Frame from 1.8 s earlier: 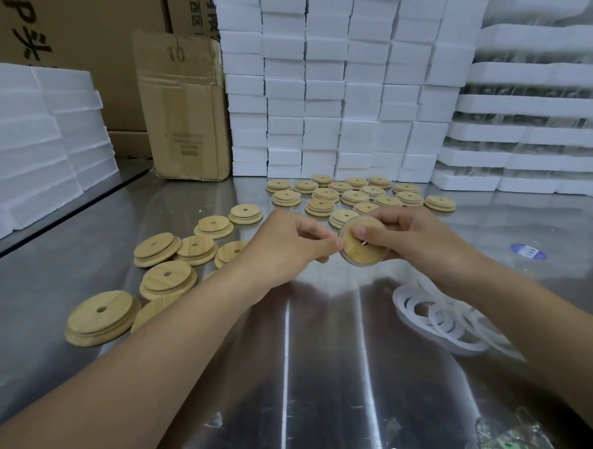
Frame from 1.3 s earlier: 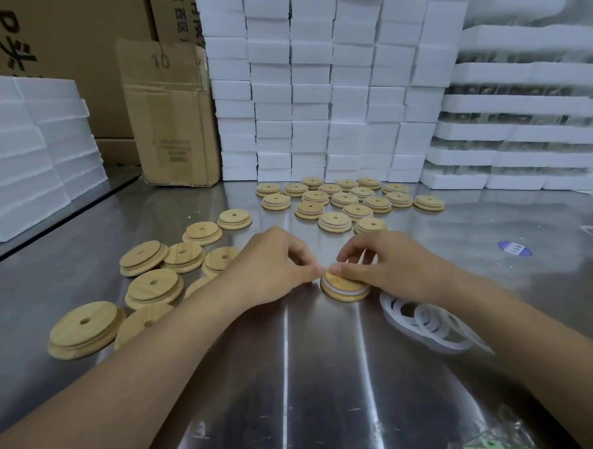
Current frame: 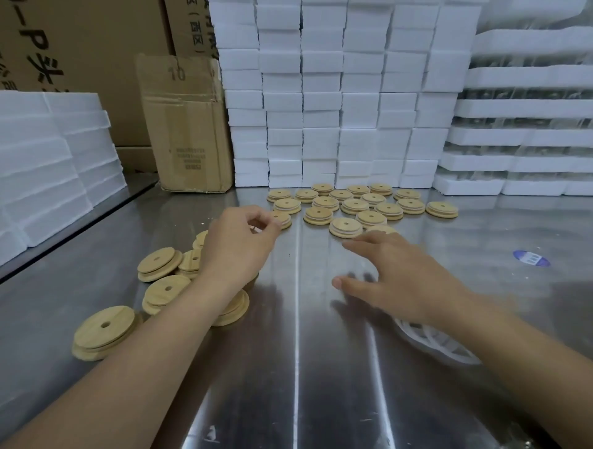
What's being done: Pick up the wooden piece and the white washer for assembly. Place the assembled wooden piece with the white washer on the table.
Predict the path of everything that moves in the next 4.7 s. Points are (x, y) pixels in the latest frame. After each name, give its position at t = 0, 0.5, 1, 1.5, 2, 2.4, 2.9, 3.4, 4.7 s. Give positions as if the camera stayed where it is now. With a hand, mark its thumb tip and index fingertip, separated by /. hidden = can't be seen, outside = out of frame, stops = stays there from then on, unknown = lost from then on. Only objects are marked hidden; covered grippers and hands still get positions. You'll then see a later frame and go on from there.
round wooden lid: hidden hidden hidden hidden (299, 217) (320, 247) (341, 240) (350, 248) (341, 255)
white ring washer: hidden hidden hidden hidden (439, 293) (441, 296) (364, 252) (345, 245) (341, 254)
left hand: (276, 219)/(278, 230) (296, 210)/(297, 202) (283, 206)/(283, 199) (252, 230)/(250, 221) (304, 191)/(307, 215) (310, 222)/(316, 243) (328, 238)/(340, 226) (349, 251)/(353, 228) (330, 240)/(348, 234)
right hand: (333, 277)/(343, 240) (330, 282)/(340, 262) (332, 281)/(338, 262) (334, 281)/(338, 258) (392, 267)/(393, 273) (422, 290)/(419, 284) (367, 240)/(370, 239) (350, 239)/(356, 239) (353, 240)/(357, 244)

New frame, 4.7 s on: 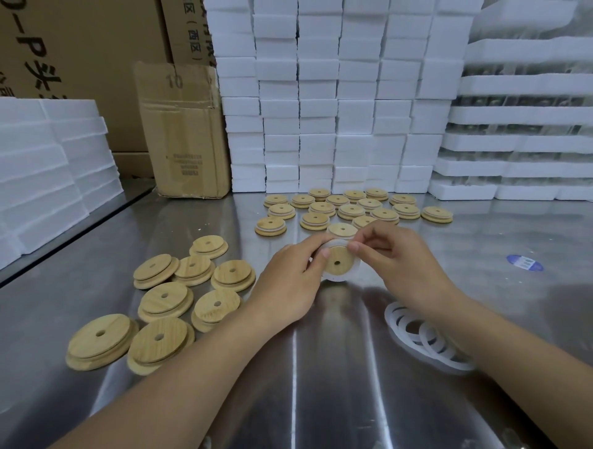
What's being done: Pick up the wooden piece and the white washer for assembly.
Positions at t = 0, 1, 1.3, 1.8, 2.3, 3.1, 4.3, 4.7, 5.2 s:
round wooden lid: (337, 261) (336, 263) (329, 262) (331, 262) (337, 259) (322, 237) (331, 265) (331, 259) (285, 221)
white ring washer: (337, 260) (335, 264) (330, 262) (334, 260) (339, 258) (325, 237) (332, 262) (333, 256) (288, 221)
left hand: (326, 246)/(344, 240) (339, 254)/(340, 246) (329, 247)/(330, 245) (330, 248)/(334, 242) (335, 250)/(338, 242) (313, 226)/(317, 220) (340, 252)/(338, 241) (333, 242)/(332, 233) (281, 205)/(279, 201)
right hand: (350, 246)/(353, 250) (347, 246)/(346, 250) (346, 248)/(349, 255) (358, 247)/(356, 256) (365, 236)/(363, 246) (344, 241)/(342, 252) (347, 246)/(346, 253) (355, 238)/(354, 249) (354, 249)/(355, 271)

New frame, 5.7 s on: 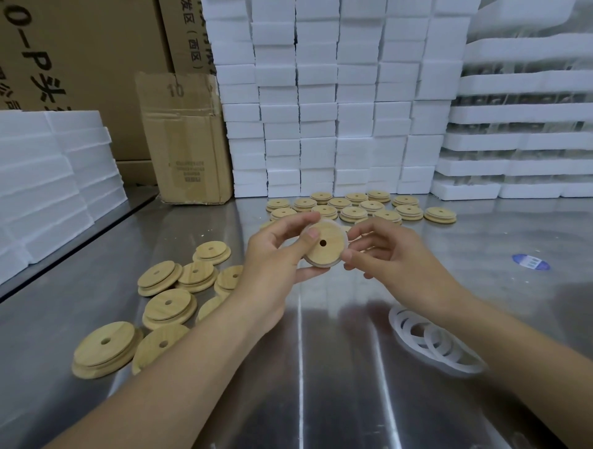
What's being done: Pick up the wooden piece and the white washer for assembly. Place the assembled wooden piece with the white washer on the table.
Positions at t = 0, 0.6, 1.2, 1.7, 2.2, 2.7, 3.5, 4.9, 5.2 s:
round wooden lid: (323, 243) (335, 255) (333, 253) (334, 249) (353, 243) (422, 250) (415, 230) stops
white ring washer: (324, 243) (335, 253) (333, 252) (334, 248) (353, 245) (422, 251) (413, 231) hidden hidden
round wooden lid: (231, 280) (231, 280) (231, 280) (231, 280) (231, 280) (249, 278) (279, 277) (323, 263) (342, 270)
white ring washer: hidden hidden hidden hidden hidden (412, 321) (410, 320) (339, 274) (340, 269)
left hand: (314, 232)/(319, 220) (337, 250)/(319, 246) (330, 244)/(313, 246) (330, 236)/(330, 226) (322, 231)/(323, 219) (300, 233)/(301, 234) (291, 277)/(291, 254) (318, 246)/(331, 247) (340, 277)/(353, 246)
right hand: (342, 251)/(348, 239) (351, 243)/(349, 244) (346, 254)/(357, 252) (349, 249)/(360, 246) (341, 262)/(353, 228) (405, 254)/(431, 244) (399, 302)/(393, 298) (343, 263)/(344, 265) (343, 260)/(348, 257)

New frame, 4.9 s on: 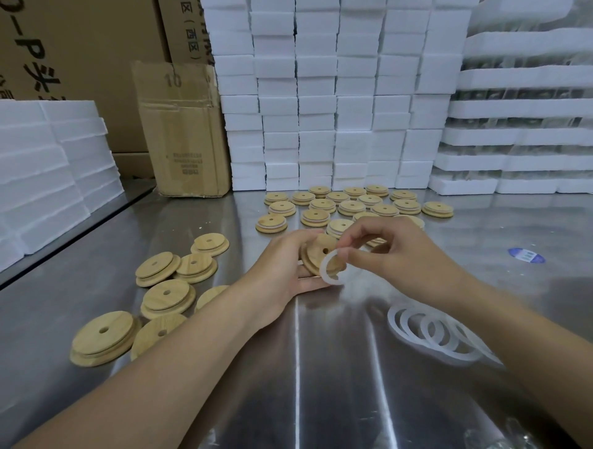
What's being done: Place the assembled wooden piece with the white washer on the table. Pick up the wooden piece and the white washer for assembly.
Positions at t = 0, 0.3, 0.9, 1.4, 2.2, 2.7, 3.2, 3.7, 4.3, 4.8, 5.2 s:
round wooden lid: (322, 254) (341, 260) (339, 266) (340, 265) (340, 268) (340, 268) (342, 270) (338, 267) (334, 268) (335, 268) (342, 266)
left hand: (317, 238)/(330, 239) (339, 268)/(352, 238) (336, 264)/(344, 231) (335, 259)/(344, 243) (333, 259)/(346, 246) (334, 261)/(347, 244) (335, 263)/(348, 248) (330, 262)/(344, 247) (332, 257)/(343, 244) (331, 258)/(342, 243) (334, 254)/(347, 243)
right hand: (342, 254)/(343, 256) (342, 251)/(347, 249) (349, 247)/(346, 249) (351, 246)/(348, 251) (354, 249)/(355, 254) (353, 248)/(355, 253) (356, 254)/(357, 255) (357, 258)/(359, 258) (351, 254)/(355, 260) (353, 268)/(360, 271) (354, 248)/(354, 252)

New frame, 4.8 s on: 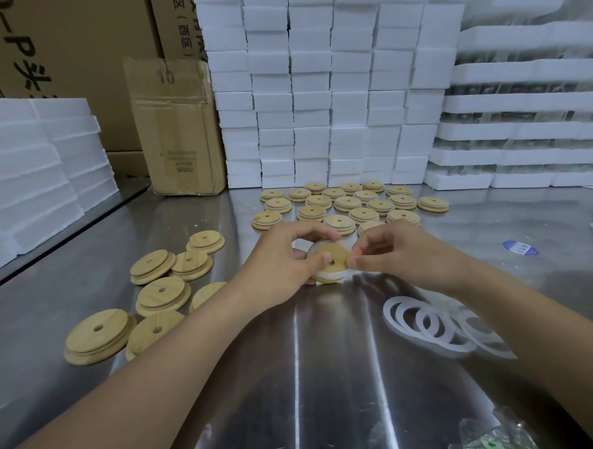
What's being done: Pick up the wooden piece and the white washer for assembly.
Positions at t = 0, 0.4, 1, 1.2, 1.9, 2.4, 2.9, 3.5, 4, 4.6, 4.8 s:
round wooden lid: (330, 262) (337, 261) (332, 260) (330, 259) (330, 259) (330, 262) (332, 262) (328, 249) (325, 259) stops
white ring washer: (330, 260) (338, 260) (334, 261) (331, 259) (332, 258) (332, 260) (333, 259) (328, 248) (326, 258) stops
left hand: (326, 253)/(337, 238) (329, 249)/(343, 237) (324, 248)/(337, 236) (321, 248)/(329, 238) (329, 251)/(337, 234) (330, 255)/(338, 232) (334, 257)/(337, 235) (327, 245)/(324, 229) (334, 248)/(333, 234) (333, 249)/(330, 236) (330, 248)/(328, 234)
right hand: (348, 262)/(355, 266) (350, 243)/(350, 246) (350, 246)/(353, 250) (345, 252)/(350, 252) (350, 245)/(352, 249) (348, 247)/(349, 250) (349, 239)/(348, 249) (345, 244)/(350, 249) (340, 246)/(348, 255) (340, 248)/(344, 257) (339, 250)/(339, 259)

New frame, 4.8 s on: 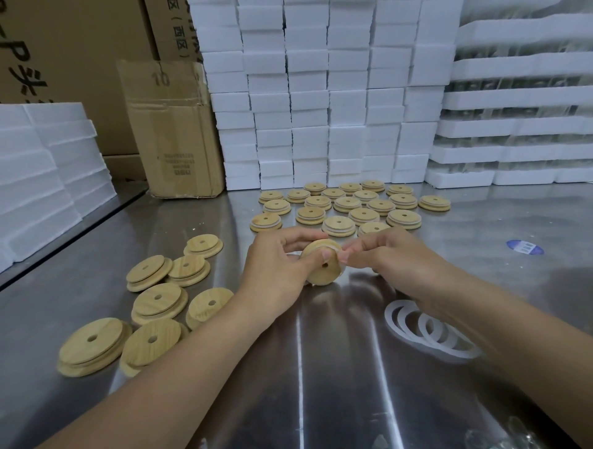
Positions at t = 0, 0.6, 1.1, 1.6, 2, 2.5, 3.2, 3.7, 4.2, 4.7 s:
round wooden lid: (322, 262) (324, 263) (323, 264) (320, 262) (318, 262) (321, 263) (322, 252) (320, 256) (318, 238) (320, 250)
white ring washer: (324, 260) (325, 261) (325, 262) (322, 261) (320, 260) (323, 262) (323, 250) (321, 254) (319, 236) (321, 247)
left hand: (329, 251)/(326, 237) (326, 247)/(326, 237) (333, 250)/(332, 237) (323, 250)/(324, 236) (324, 249)/(328, 236) (327, 252)/(330, 240) (315, 235)/(319, 229) (329, 247)/(331, 233) (324, 228)/(323, 216) (325, 240)/(327, 225)
right hand: (338, 253)/(339, 262) (335, 245)/(340, 256) (339, 244)/(344, 254) (339, 248)/(344, 259) (334, 245)/(337, 254) (339, 246)/(347, 256) (339, 233)/(349, 249) (338, 244)/(341, 251) (344, 225)/(349, 249) (340, 238)/(345, 244)

